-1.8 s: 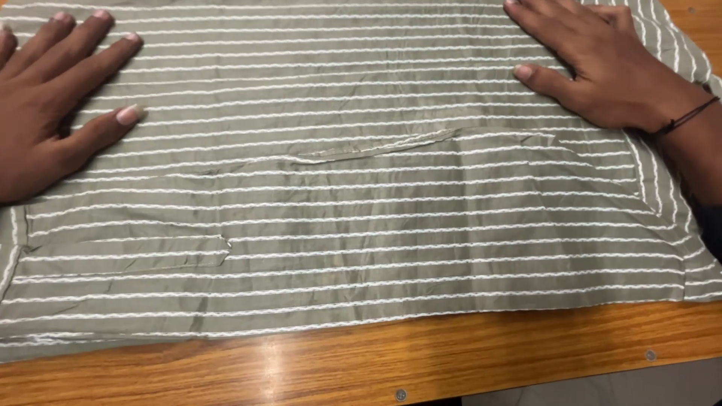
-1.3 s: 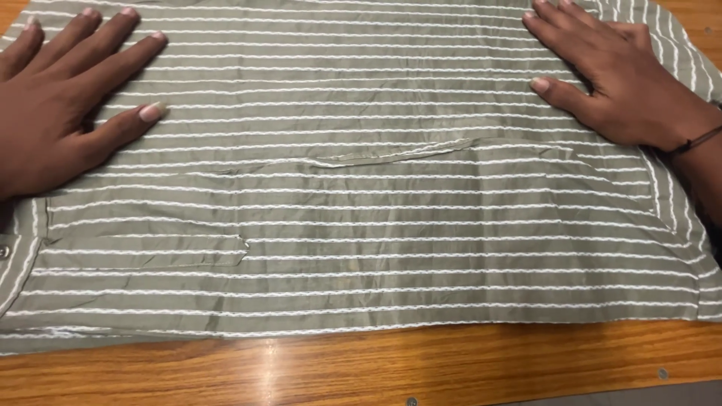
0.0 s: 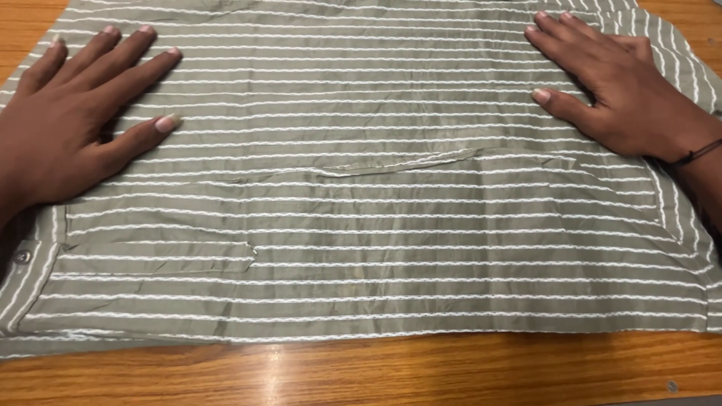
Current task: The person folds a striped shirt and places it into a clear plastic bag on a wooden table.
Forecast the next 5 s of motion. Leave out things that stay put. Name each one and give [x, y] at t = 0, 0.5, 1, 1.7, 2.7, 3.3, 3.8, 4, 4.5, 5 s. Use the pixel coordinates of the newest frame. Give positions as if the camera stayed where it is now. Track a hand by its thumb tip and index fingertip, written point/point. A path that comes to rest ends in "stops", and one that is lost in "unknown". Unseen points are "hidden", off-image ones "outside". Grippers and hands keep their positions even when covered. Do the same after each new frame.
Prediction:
left hand: [167, 129]/[168, 55] [172, 130]/[172, 55] [152, 131]/[155, 55] [162, 124]/[169, 49] [161, 132]/[156, 55] [159, 118]/[163, 42] [175, 134]/[177, 60] [176, 132]/[172, 69] [179, 133]/[178, 65] [188, 135]/[184, 66]
right hand: [541, 98]/[534, 32] [543, 101]/[535, 36] [539, 101]/[531, 34] [551, 97]/[546, 27] [551, 82]/[541, 11] [540, 91]/[535, 23] [555, 88]/[545, 19] [558, 91]/[552, 25] [561, 98]/[553, 32] [563, 95]/[556, 30]

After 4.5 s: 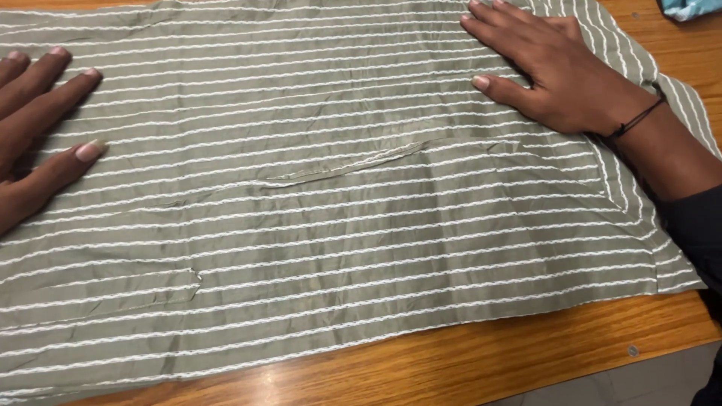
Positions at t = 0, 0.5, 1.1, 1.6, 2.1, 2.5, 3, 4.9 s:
olive green shirt with white stripes: [320, 164] [320, 164] [320, 164] [320, 164] [320, 164] [320, 164] [314, 147] [341, 180]
left hand: [94, 151]/[84, 78] [105, 152]/[91, 79] [114, 151]/[105, 75] [102, 142]/[87, 62] [279, 286]/[316, 200] [157, 300]/[175, 206] [95, 115]/[97, 58] [25, 216]/[42, 199]
right hand: [481, 87]/[469, 23] [483, 84]/[472, 20] [484, 83]/[472, 19] [490, 84]/[482, 17] [475, 237]/[442, 159] [598, 188]/[572, 124] [624, 76]/[632, 60] [629, 102]/[634, 91]

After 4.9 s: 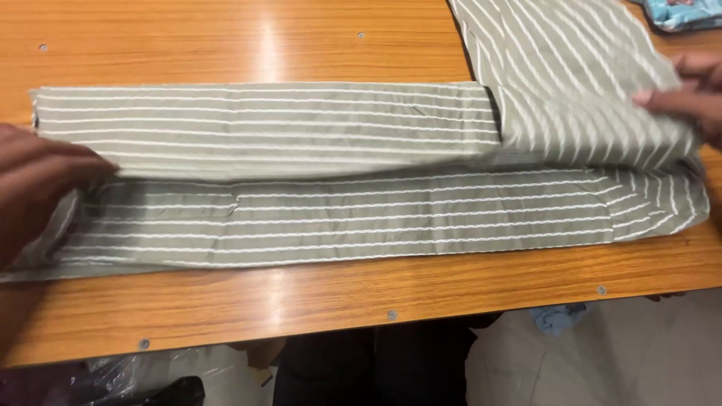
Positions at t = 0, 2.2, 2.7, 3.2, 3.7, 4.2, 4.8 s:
olive green shirt with white stripes: [361, 164] [356, 154] [365, 173] [362, 189] stops
right hand: [644, 105]/[650, 94] [480, 171]/[479, 127] [528, 202]/[499, 173] [509, 137]/[503, 99] [482, 158]/[478, 97] [483, 160]/[481, 100] [485, 156]/[484, 97]

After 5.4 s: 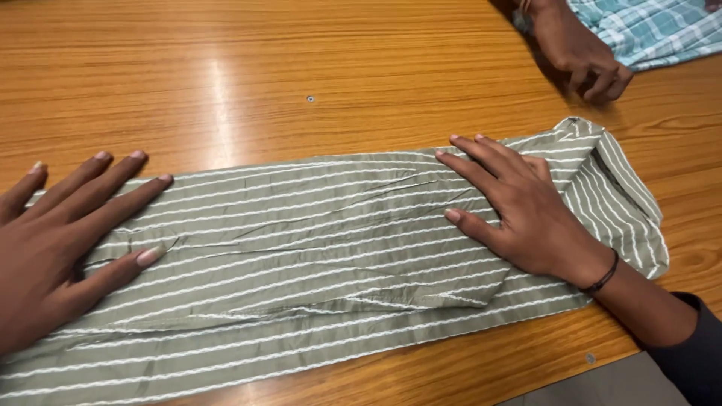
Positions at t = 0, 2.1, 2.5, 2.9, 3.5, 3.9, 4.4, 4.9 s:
left hand: [150, 256]/[158, 173] [161, 259]/[157, 182] [153, 269]/[162, 184] [156, 262]/[152, 188] [154, 270]/[154, 193] [150, 270]/[150, 193] [150, 271]/[153, 193] [149, 265]/[149, 190]
right hand: [449, 217]/[442, 155] [460, 192]/[443, 136] [451, 195]/[434, 140] stops

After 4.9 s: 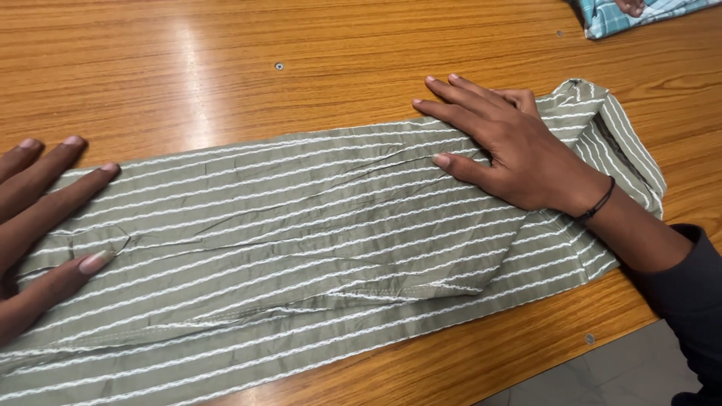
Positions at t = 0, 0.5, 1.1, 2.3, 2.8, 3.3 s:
right hand: [440, 165]/[420, 106] [440, 163]/[421, 105] [439, 166]/[420, 107] [440, 171]/[421, 112] [457, 400]/[431, 377] outside

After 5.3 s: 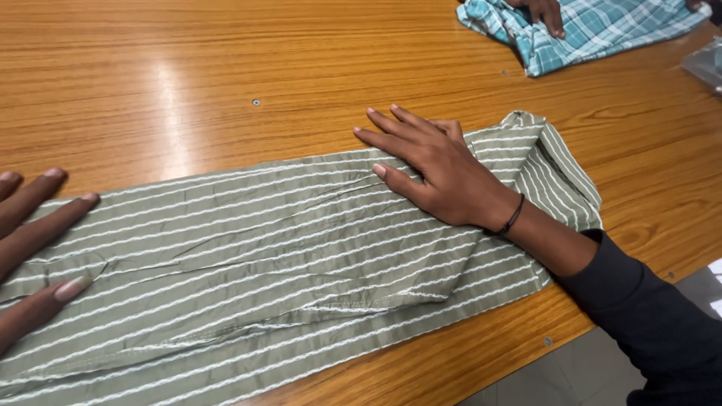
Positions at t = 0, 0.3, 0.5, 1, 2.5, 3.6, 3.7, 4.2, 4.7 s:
left hand: [93, 278]/[78, 200] [90, 279]/[75, 197] [90, 281]/[78, 198] [86, 285]/[81, 202] stops

